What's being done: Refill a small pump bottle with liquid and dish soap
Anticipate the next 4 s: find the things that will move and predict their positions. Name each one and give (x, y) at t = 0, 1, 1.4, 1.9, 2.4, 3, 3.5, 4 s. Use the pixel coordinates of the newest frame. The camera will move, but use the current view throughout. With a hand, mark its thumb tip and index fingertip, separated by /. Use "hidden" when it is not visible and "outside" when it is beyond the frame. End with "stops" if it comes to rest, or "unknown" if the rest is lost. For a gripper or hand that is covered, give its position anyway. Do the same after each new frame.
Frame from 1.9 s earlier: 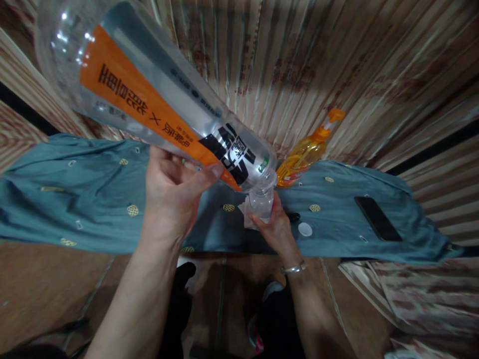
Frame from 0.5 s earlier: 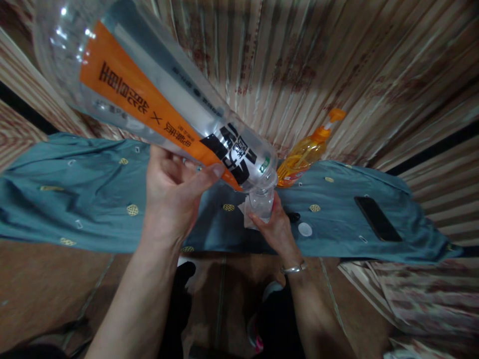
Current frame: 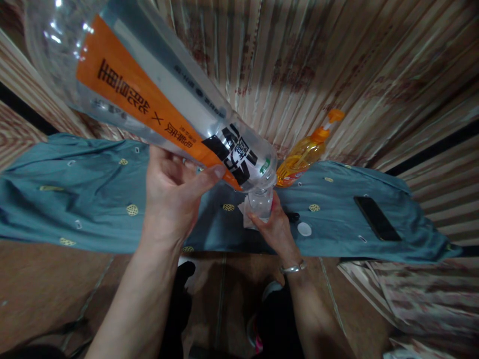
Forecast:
large clear bottle with orange and silver label: (153, 90) (163, 75) (166, 69) (175, 111) (193, 155) (210, 171) (199, 177) (187, 174)
left hand: (235, 176)/(189, 144) (237, 177)/(192, 133) (240, 175)/(195, 129) (227, 164)/(193, 154) (207, 165)/(195, 168) (196, 178)/(207, 176) (188, 187)/(206, 180) (182, 186)/(202, 180)

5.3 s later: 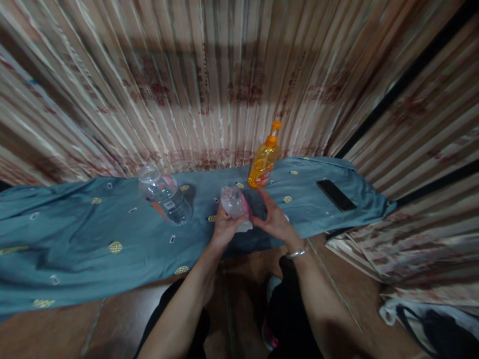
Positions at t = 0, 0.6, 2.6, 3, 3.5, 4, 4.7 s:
small clear bottle with pink label: hidden (229, 205) hidden (240, 209) stops
black pump cap: hidden (269, 213) (234, 204) (231, 202) (230, 197) (232, 203) (232, 202)
right hand: (250, 218)/(254, 189) (270, 217)/(264, 213) (236, 206)/(232, 202) (236, 204)/(231, 201) (239, 201)/(241, 199) (237, 204)/(235, 200) (236, 204)/(234, 203)

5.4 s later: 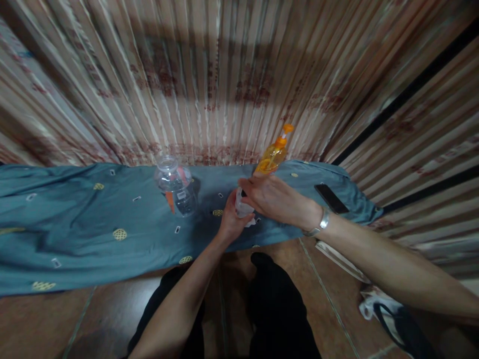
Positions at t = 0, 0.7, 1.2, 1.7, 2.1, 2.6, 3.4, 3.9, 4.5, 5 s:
small clear bottle with pink label: (232, 202) (219, 198) (228, 199) (230, 199) (232, 199) (232, 199) (233, 200) (232, 199) (232, 197) (235, 201)
black pump cap: (245, 192) (214, 183) (226, 184) (229, 183) (232, 183) (232, 182) (235, 183) (234, 182) (233, 181) (239, 181)
white paper tissue: (251, 221) (238, 210) (247, 202) (242, 190) (242, 181) (242, 181) (246, 184) (242, 189) (242, 202) (250, 185)
right hand: (244, 196)/(243, 190) (233, 223)/(236, 204) (248, 202)/(241, 197) (242, 190)/(234, 181) (246, 189)/(237, 179) (245, 189)/(236, 179) (242, 198)/(239, 180) (237, 208)/(239, 186) (241, 202)/(238, 191) (248, 198)/(246, 178)

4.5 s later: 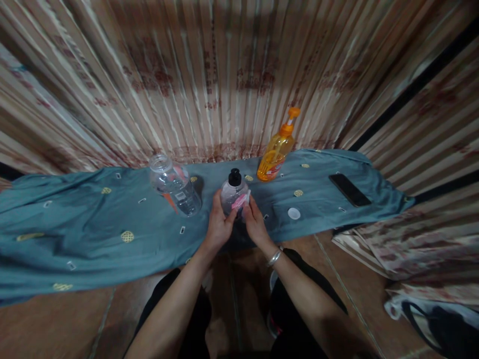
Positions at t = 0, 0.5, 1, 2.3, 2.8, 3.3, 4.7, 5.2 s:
small clear bottle with pink label: (235, 194) (238, 198) hidden (234, 198) (232, 199) (230, 200) (229, 203) (220, 196)
black pump cap: (235, 177) (242, 177) hidden (231, 179) (227, 180) (223, 182) (202, 174) (203, 174)
white paper tissue: (245, 199) (251, 181) (252, 183) hidden (247, 186) (243, 193) (249, 221) (246, 215)
right hand: (244, 199)/(242, 188) (251, 195)/(248, 173) (252, 200)/(251, 176) unknown

